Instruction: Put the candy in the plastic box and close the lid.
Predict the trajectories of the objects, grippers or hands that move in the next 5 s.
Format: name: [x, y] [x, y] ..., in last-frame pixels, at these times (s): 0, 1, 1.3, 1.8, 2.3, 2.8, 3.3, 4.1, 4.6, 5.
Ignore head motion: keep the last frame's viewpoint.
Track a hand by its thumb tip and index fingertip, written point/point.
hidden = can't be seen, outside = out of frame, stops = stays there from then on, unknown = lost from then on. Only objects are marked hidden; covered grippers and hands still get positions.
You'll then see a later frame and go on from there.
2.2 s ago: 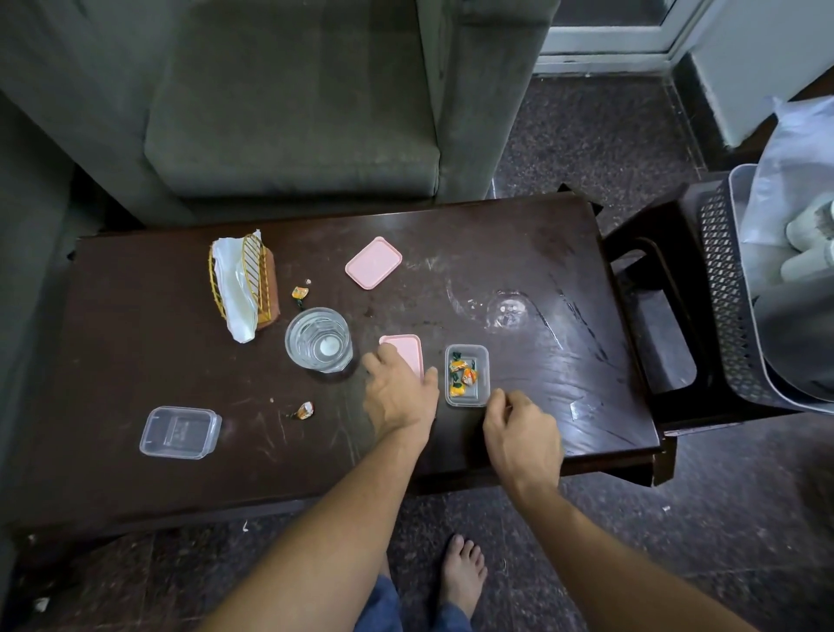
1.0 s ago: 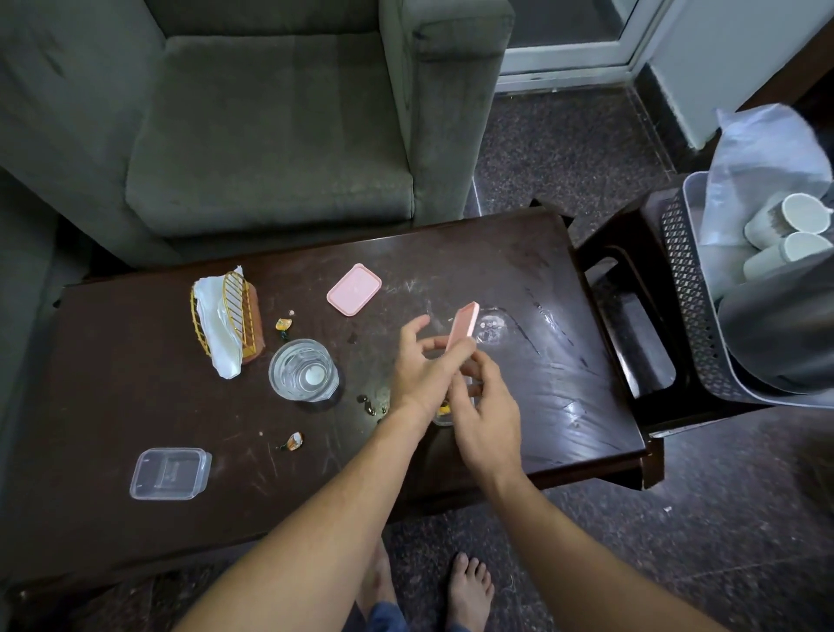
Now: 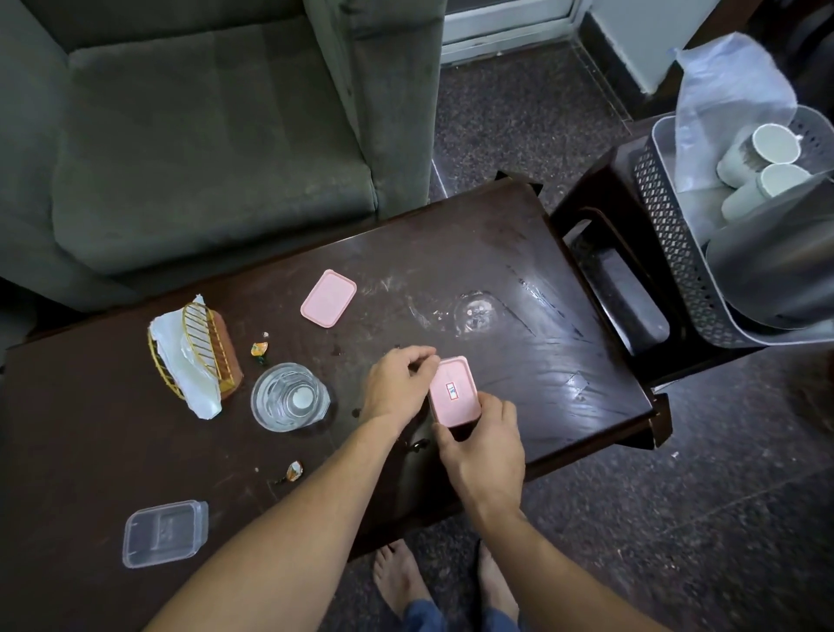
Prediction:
clear plastic box: [164, 533] [164, 533] [164, 533] [164, 533] [164, 533] [164, 533] [164, 533] [165, 530] [188, 512] [207, 468]
orange and green wrapped candy: [259, 351] [259, 351] [259, 351] [259, 351] [259, 351] [240, 345] [220, 339] [203, 512] [234, 479] [234, 479]
orange and white wrapped candy: [293, 470] [293, 470] [293, 470] [293, 470] [293, 470] [286, 459] [280, 449] [241, 480] [219, 498] [219, 498]
left hand: [432, 358]/[435, 351] [434, 365]/[435, 361] [434, 364]/[436, 361] [396, 336]/[399, 325] [161, 402]/[170, 395] [289, 446]/[276, 441] [264, 452]/[258, 454] [112, 550]/[110, 536] [118, 538]/[134, 534] [141, 475]/[159, 478]
right hand: [436, 421]/[471, 400] [435, 410]/[476, 391] [435, 409]/[486, 385] [416, 387]/[458, 356] [238, 342]/[246, 339] [245, 348]/[254, 331] [180, 356]/[193, 345] [148, 545]/[145, 533] [299, 309]/[289, 285] [333, 319]/[285, 289]

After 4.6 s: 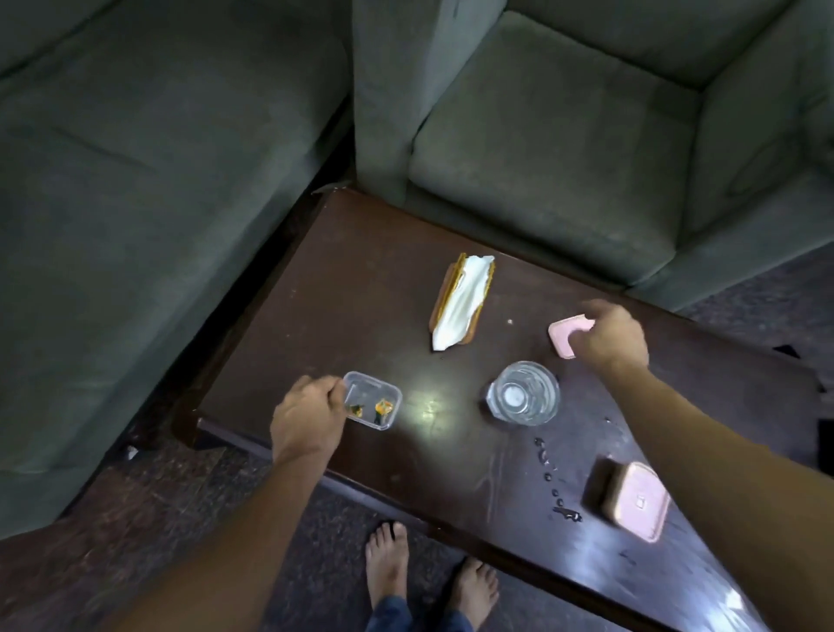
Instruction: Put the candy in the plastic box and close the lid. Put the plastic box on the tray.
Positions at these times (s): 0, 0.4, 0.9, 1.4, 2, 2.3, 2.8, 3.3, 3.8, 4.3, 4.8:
pink plastic lid: [575, 335] [565, 340] [565, 278] [404, 364] [407, 376] [409, 379] [406, 381] [456, 349] outside outside outside
clear plastic box: [369, 400] [403, 382] [407, 378] [405, 378] [406, 383] [407, 385] [405, 386] [458, 357] outside outside outside
left hand: [337, 383]/[338, 386] [379, 354]/[380, 363] [377, 349]/[376, 366] [355, 338]/[373, 356] [379, 368]/[380, 359] [381, 369]/[378, 362] [385, 371]/[381, 366] [458, 319]/[465, 318] outside outside outside
right hand: [581, 337]/[578, 309] [574, 356]/[553, 303] [558, 287]/[589, 249] [403, 400]/[421, 365] [414, 406]/[427, 353] [415, 413]/[430, 359] [427, 409]/[435, 372] [440, 382]/[482, 361] outside outside outside

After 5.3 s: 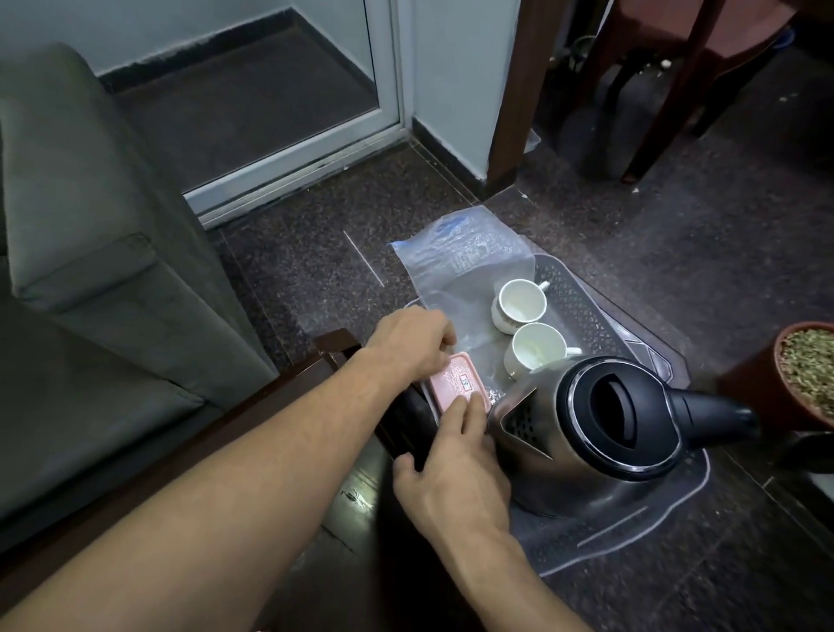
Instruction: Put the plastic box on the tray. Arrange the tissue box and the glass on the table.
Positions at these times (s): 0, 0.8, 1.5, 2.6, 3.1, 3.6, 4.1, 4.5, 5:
pink plastic lid: hidden outside [260, 592] [455, 374] [456, 385] [421, 415] hidden hidden hidden
clear plastic box: hidden outside [262, 600] [449, 384] [451, 395] [415, 425] hidden hidden hidden
pink plastic lid: [459, 387] [436, 410] [436, 410] hidden hidden hidden hidden hidden hidden
clear plastic box: [455, 392] [435, 417] [435, 417] hidden hidden hidden hidden hidden hidden
left hand: [444, 351]/[453, 337] outside [241, 560]/[259, 547] [440, 338]/[449, 333] [440, 348]/[448, 344] [256, 359]/[274, 355] outside outside outside
right hand: [405, 447]/[466, 392] outside [285, 622]/[288, 617] [429, 421]/[461, 388] [424, 429]/[465, 399] [252, 450]/[309, 387] outside outside outside

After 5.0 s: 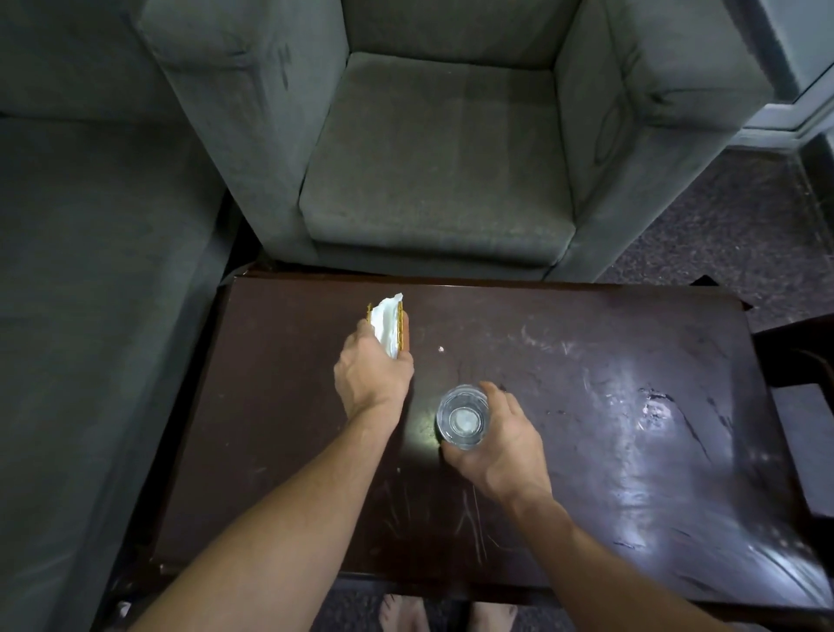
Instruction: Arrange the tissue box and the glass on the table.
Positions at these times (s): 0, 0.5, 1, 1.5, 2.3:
wicker tissue holder with tissues: [387, 334] [388, 325] [388, 326] [388, 336] [396, 351]
clear glass of water: [465, 417] [492, 366] [497, 353] stops
left hand: [402, 350]/[372, 335] [401, 337]/[375, 319] [386, 324]/[353, 313] [366, 346]/[370, 328] [367, 363]/[350, 335]
right hand: [444, 445]/[478, 384] [468, 388]/[512, 340] [468, 373]/[529, 323] [403, 333]/[395, 324] [415, 364]/[409, 364]

